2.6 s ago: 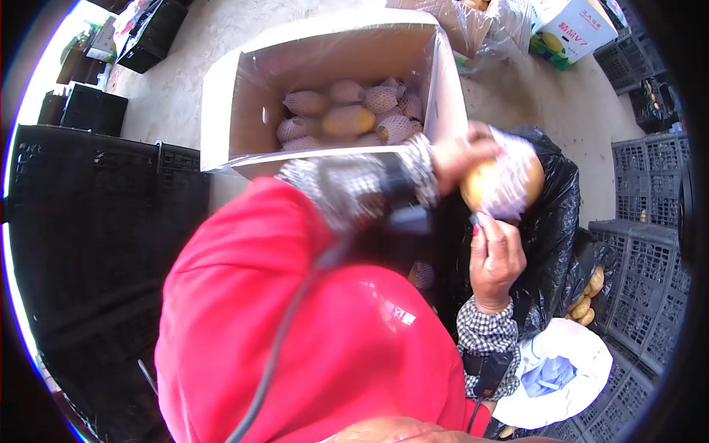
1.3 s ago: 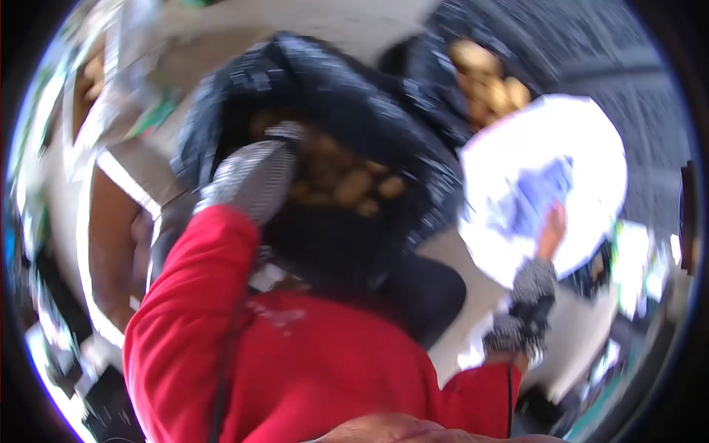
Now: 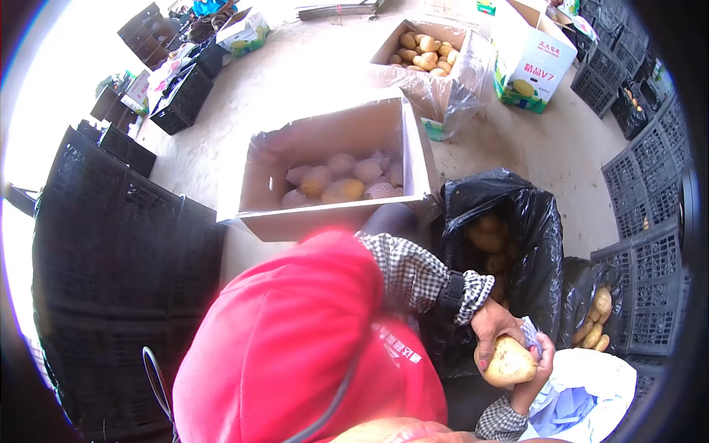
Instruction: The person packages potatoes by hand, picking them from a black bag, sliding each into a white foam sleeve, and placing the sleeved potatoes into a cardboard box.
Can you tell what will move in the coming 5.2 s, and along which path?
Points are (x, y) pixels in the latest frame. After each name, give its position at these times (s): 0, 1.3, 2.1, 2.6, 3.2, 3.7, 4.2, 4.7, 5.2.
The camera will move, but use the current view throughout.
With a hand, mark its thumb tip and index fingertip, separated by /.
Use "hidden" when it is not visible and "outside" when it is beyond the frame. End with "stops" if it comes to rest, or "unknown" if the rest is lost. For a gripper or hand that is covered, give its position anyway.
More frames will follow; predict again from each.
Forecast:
pale yellow potato: (507, 362) (324, 201) hidden hidden hidden hidden hidden hidden hidden
white foam sleeve: (531, 337) (332, 211) hidden hidden hidden hidden hidden hidden hidden
dirt-patched potato: hidden hidden hidden hidden hidden (513, 310) (509, 352) (491, 288) (489, 317)
white foam sleeve: hidden hidden hidden hidden hidden (548, 362) (530, 327) (503, 283) (510, 304)
left hand: (480, 370)/(517, 363) (314, 199)/(317, 197) (476, 279)/(486, 272) (497, 281)/(506, 268) (498, 283)/(508, 270) (507, 314)/(514, 311) (503, 352)/(529, 348) (499, 306)/(507, 271) (485, 305)/(509, 292)
right hand: (539, 349)/(543, 338) (529, 290)/(527, 286) (540, 414)/(542, 413) (554, 411)/(564, 410) (566, 388)/(571, 390) (552, 363)/(557, 361) (538, 337)/(537, 329) (502, 319)/(506, 315) (523, 330)/(516, 305)

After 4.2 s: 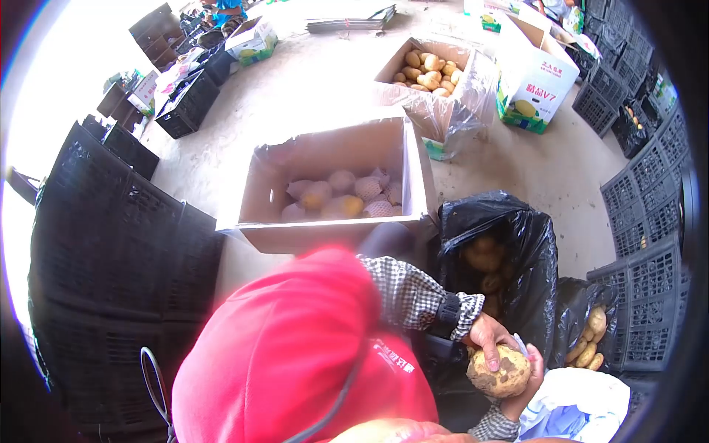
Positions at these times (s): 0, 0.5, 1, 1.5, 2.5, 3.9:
dirt-patched potato: (498, 371) (482, 309) (479, 336) (390, 188) hidden (326, 190)
white foam sleeve: (521, 347) (494, 304) (500, 325) (396, 183) hidden (326, 190)
left hand: (493, 371)/(520, 367) (491, 326)/(500, 292) (476, 325)/(501, 313) (401, 184)/(419, 175) (481, 278)/(494, 276) (532, 300)/(542, 303)
right hand: (529, 357)/(528, 348) (492, 339)/(497, 335) (513, 349)/(508, 325) (483, 288)/(503, 274) (551, 405)/(560, 399) (561, 397)/(570, 388)

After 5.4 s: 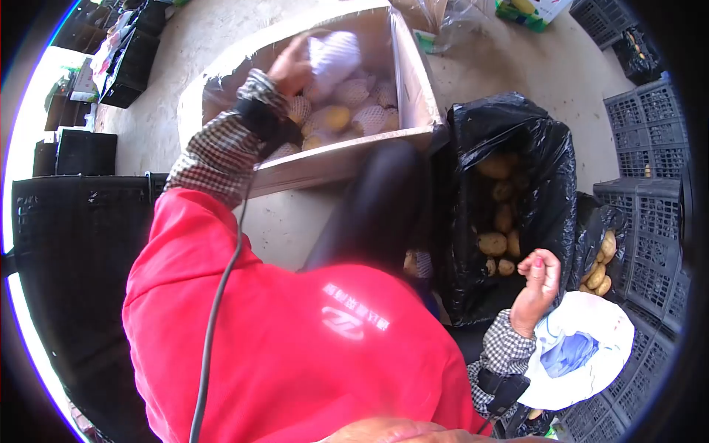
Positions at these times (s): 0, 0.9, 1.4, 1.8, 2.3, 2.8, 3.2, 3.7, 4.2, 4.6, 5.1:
long potato: hidden hidden hidden hidden (533, 292) (531, 315) (522, 235) (496, 264) (490, 263) (501, 243) (497, 239)
white foam sleeve: hidden hidden hidden hidden (560, 345) (542, 310) (529, 240) (511, 259) (506, 256) (509, 238) (507, 236)
left hand: (330, 62)/(331, 35) (501, 212)/(502, 204) (472, 201)/(476, 191) (497, 196)/(506, 185) (528, 304)/(542, 292) (532, 317)/(555, 310) (518, 253)/(529, 232) (487, 275)/(511, 253) (503, 254)/(507, 253) (508, 241)/(512, 222) (506, 232)/(515, 229)
right hand: (539, 259)/(536, 253) (564, 340)/(565, 336) (554, 362)/(558, 360) (560, 347)/(567, 346) (572, 343)/(574, 336) (559, 304)/(549, 278) (515, 276)/(517, 273) (522, 271)/(512, 245) (507, 271)/(523, 243) (509, 268)/(528, 246) (494, 269)/(507, 264)

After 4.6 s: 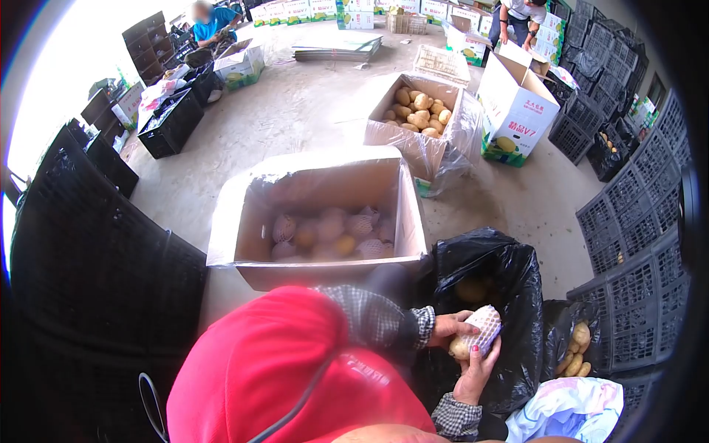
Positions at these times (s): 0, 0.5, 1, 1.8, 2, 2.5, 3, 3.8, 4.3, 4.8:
long potato: (474, 334) (466, 333) (474, 331) (351, 219) (342, 255) hidden hidden hidden hidden hidden
white foam sleeve: (480, 330) (474, 330) (479, 328) (353, 217) (343, 255) hidden hidden hidden hidden hidden
large potato: (470, 290) (470, 290) (470, 290) (470, 290) (470, 290) (470, 290) (470, 290) (475, 288) (468, 302) (525, 360)
white foam sleeve: hidden hidden hidden hidden hidden hidden hidden (563, 429) (553, 390) (540, 387)
left hand: (478, 329)/(483, 321) (477, 323)/(485, 324) (481, 310)/(489, 320) (335, 222)/(334, 203) (322, 260)/(333, 250) (497, 297)/(503, 291) (490, 302)/(489, 301) (483, 292)/(483, 289) (475, 297)/(468, 302) (522, 322)/(528, 362)
right hand: (480, 348)/(496, 335) (469, 351)/(480, 349) (469, 358)/(480, 348) (467, 341)/(467, 338) (474, 346)/(475, 342) (554, 387)/(553, 383) (556, 430)/(562, 430) (566, 436)/(573, 438) (559, 400)/(566, 399) (546, 395)/(551, 392)

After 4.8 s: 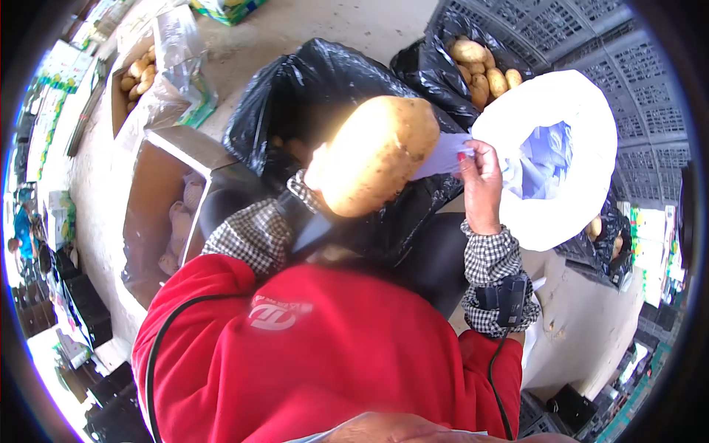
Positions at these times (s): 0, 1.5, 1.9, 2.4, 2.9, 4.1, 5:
large potato: (377, 155) (310, 206) (275, 200) (158, 215) (163, 185) hidden hidden
white foam sleeve: (443, 155) hidden (252, 149) (164, 190) (164, 182) hidden hidden
left hand: (317, 132)/(389, 149) (247, 223)/(316, 181) (242, 240)/(299, 170) (148, 236)/(178, 182) (171, 208)/(156, 188) (301, 146)/(293, 139) (314, 186)/(318, 169)
right hand: (463, 157)/(466, 148) (369, 148)/(344, 144) (286, 169)/(269, 154) (239, 210)/(217, 203) (304, 153)/(300, 149) (530, 188)/(532, 180) (552, 183)/(558, 180)

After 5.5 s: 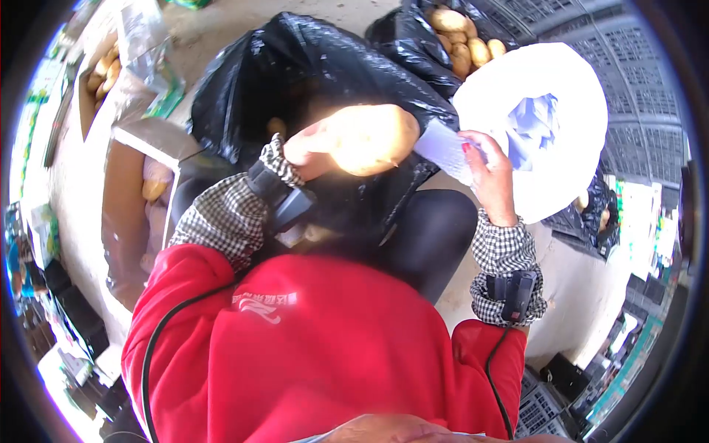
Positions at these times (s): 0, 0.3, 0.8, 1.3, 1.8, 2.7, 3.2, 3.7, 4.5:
blemished oval potato: (371, 140) (341, 188) (197, 125) (154, 163) (183, 147) hidden hidden hidden hidden
white foam sleeve: (446, 150) (341, 137) (204, 104) (155, 163) (185, 147) hidden hidden hidden hidden
small potato: hidden hidden hidden hidden hidden (280, 158) (180, 55) hidden hidden
white foam sleeve: hidden hidden hidden hidden hidden hidden (525, 132) (469, 120) (433, 97)
left hand: (333, 141)/(377, 116) (289, 203)/(343, 148) (186, 131)/(192, 109) (154, 179)/(140, 167) (183, 133)/(189, 135) (282, 160)/(283, 156) (172, 56)/(190, 56) (337, 147)/(334, 141) (334, 138)/(330, 121)
right hand: (469, 148)/(466, 135) (367, 130)/(356, 124) (217, 94)/(224, 88) (256, 86)/(254, 85) (456, 68)/(450, 66) (537, 116)/(541, 112) (534, 138)/(536, 134) (484, 121)/(483, 103) (452, 91)/(449, 82)

